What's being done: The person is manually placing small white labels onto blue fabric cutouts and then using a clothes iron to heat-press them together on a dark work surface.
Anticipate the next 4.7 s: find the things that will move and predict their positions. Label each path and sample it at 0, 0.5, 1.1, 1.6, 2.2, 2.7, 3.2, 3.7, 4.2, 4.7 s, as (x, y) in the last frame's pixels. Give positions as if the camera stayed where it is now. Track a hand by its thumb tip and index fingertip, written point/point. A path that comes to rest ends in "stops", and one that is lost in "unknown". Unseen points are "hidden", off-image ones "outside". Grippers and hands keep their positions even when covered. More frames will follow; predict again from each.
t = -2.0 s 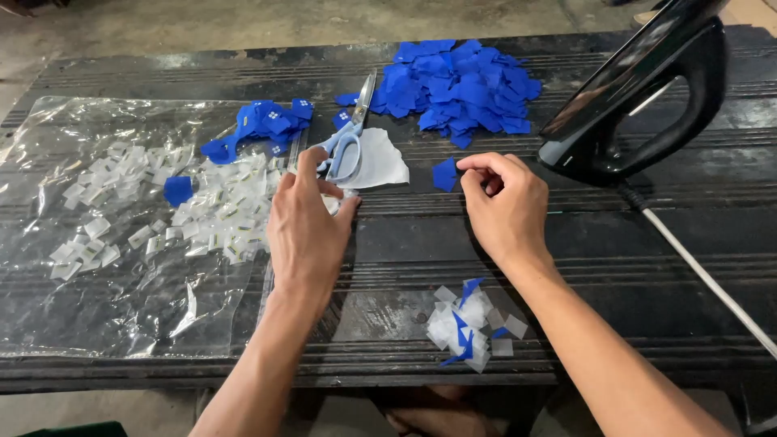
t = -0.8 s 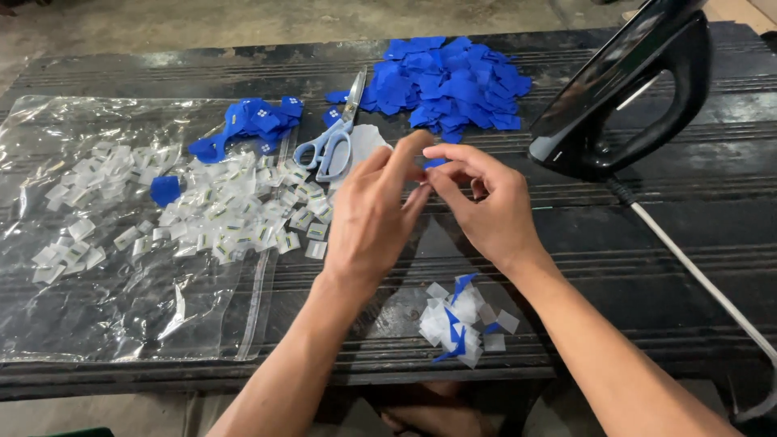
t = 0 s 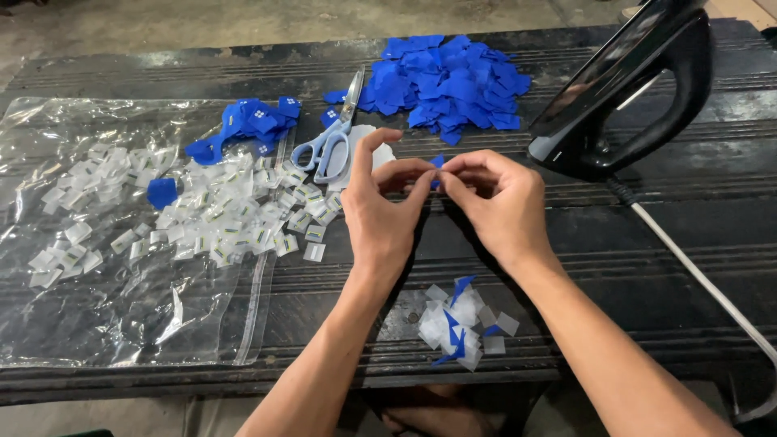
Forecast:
small white label on clear backing: (437, 175) (432, 176) (451, 162) (438, 169) stops
left hand: (432, 176)/(402, 136) (422, 178)/(384, 140) (438, 185)/(440, 181) (437, 192)/(440, 189) stops
right hand: (436, 179)/(441, 168) (431, 187)/(431, 166) (453, 170)/(455, 155) (437, 172)/(439, 159) stops

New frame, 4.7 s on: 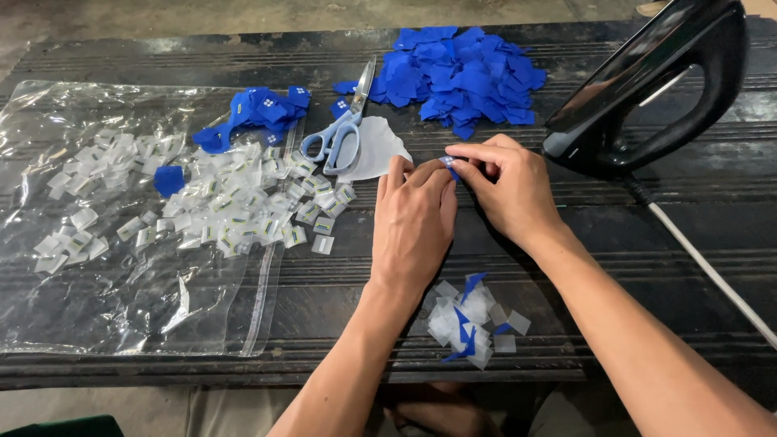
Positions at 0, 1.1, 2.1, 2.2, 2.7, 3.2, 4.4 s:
white pressing cloth: (378, 144) (378, 144) (417, 134) (445, 138) (459, 170) (454, 173) (456, 175)
left hand: (449, 185)/(452, 186) (435, 175)/(440, 173) (431, 166)/(440, 140) (453, 180)/(465, 149) (452, 172)/(437, 149) (459, 188)/(439, 171) (450, 188)/(433, 176)
right hand: (455, 164)/(449, 149) (467, 157)/(460, 143) (493, 125)/(464, 128) (502, 119)/(480, 121) (474, 151)/(478, 137) (465, 160)/(468, 150) (548, 143)/(539, 156)

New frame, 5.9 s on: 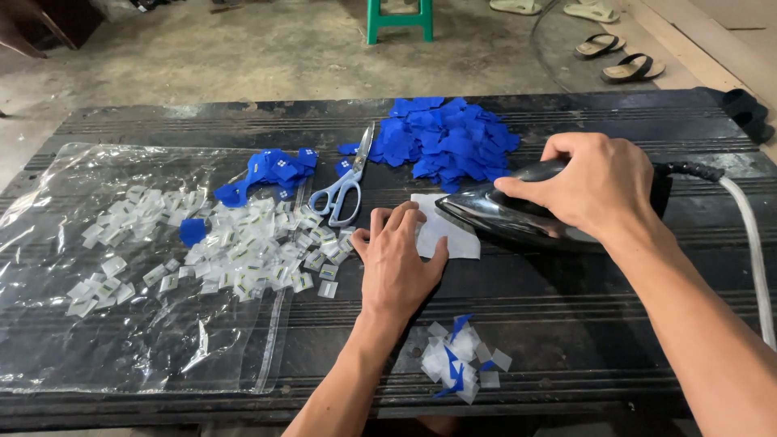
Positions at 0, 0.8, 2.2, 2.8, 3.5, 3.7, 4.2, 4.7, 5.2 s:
black clothes iron: (552, 212) (547, 216) (544, 223) (563, 216) (566, 146) (579, 151) (586, 161) stops
white pressing cloth: (443, 227) (443, 227) (443, 227) (443, 227) (443, 227) (443, 227) (445, 230) (438, 221) (432, 203)
left hand: (444, 241)/(424, 225) (444, 241)/(424, 226) (444, 244)/(423, 228) (443, 244)/(423, 229) (444, 244)/(426, 227) (448, 244)/(426, 229) (470, 258)/(446, 228) (444, 247)/(441, 243) (420, 223)/(422, 219)
right hand: (496, 179)/(556, 186) (490, 190)/(547, 189) (495, 200)/(546, 199) (514, 190)/(562, 189) (612, 111)/(602, 141) (639, 123)/(618, 161) (638, 193)/(638, 185) (485, 223)/(482, 219) (453, 228)/(442, 224)

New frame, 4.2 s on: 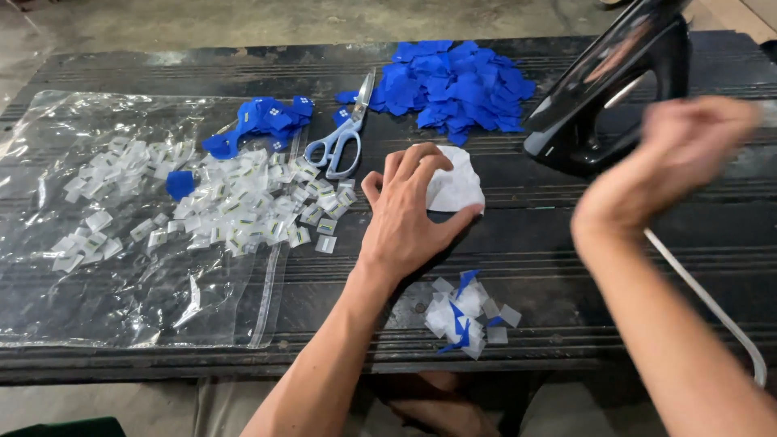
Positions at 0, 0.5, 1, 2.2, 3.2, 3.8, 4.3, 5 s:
white pressing cloth: (452, 180) (444, 171) (438, 149) (395, 149) (384, 147) stops
left hand: (480, 208)/(453, 176) (451, 198)/(448, 194) (424, 170)/(427, 167) (411, 177)/(398, 159) (439, 183)/(426, 174) (436, 181)/(429, 160) (430, 179)/(424, 157) (429, 178)/(420, 152)
right hand: (686, 119)/(681, 116) (496, 172)/(493, 167) (461, 177)/(449, 173) (449, 184)/(448, 181) (447, 185)/(452, 175) (444, 176)/(450, 166) (443, 175)/(444, 169) (440, 178)/(444, 162)

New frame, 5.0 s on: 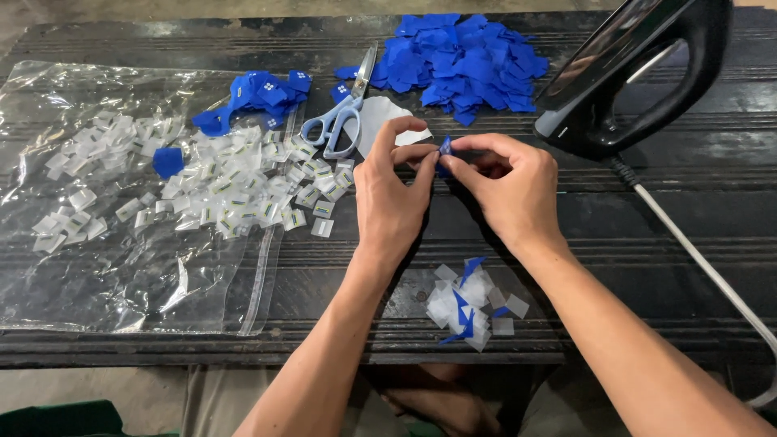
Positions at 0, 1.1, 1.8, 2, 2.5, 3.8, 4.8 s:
white pressing cloth: (386, 124) (386, 124) (386, 124) (386, 124) (386, 124) (373, 99) (386, 120)
blue fabric cutout: (444, 158) (442, 161) (429, 153) (430, 153) (429, 152) (412, 154) hidden
small white label on clear backing: (446, 146) (447, 148) (461, 268) (458, 274) (451, 262) hidden hidden
left hand: (434, 159)/(424, 129) (433, 159)/(423, 127) (418, 152)/(405, 129) (418, 152)/(405, 130) (416, 150)/(415, 135) (397, 151)/(396, 137) (381, 157)/(387, 115)
right hand: (445, 159)/(450, 142) (451, 152)/(455, 147) (460, 268)/(464, 263) (457, 277)/(457, 268) (453, 270)/(450, 252) (460, 269)/(457, 257) (452, 243)/(448, 240)

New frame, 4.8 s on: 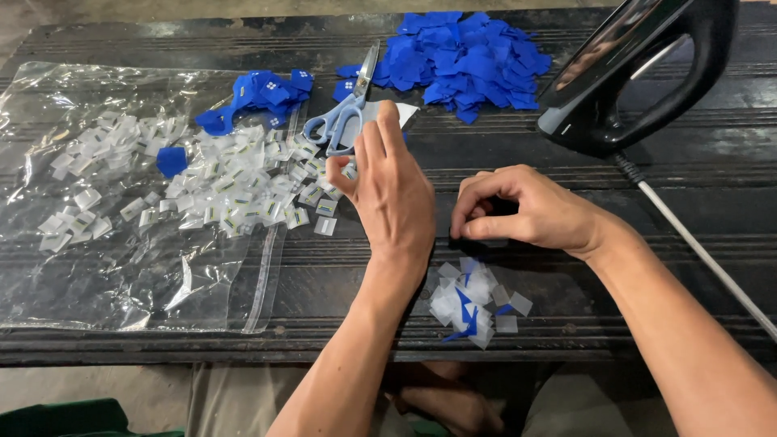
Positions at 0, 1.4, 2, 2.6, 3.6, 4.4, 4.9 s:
left hand: (386, 154)/(392, 111) (301, 67)/(309, 52) (394, 157)/(366, 114) (400, 161)/(366, 116) (432, 166)/(426, 121) (433, 169)/(447, 141) (442, 170)/(453, 169)
right hand: (457, 240)/(453, 237) (475, 193)/(469, 202) (471, 184)/(468, 201) (468, 187)/(467, 205) (458, 158)/(460, 117) (492, 165)/(478, 153) (475, 146)/(473, 126)

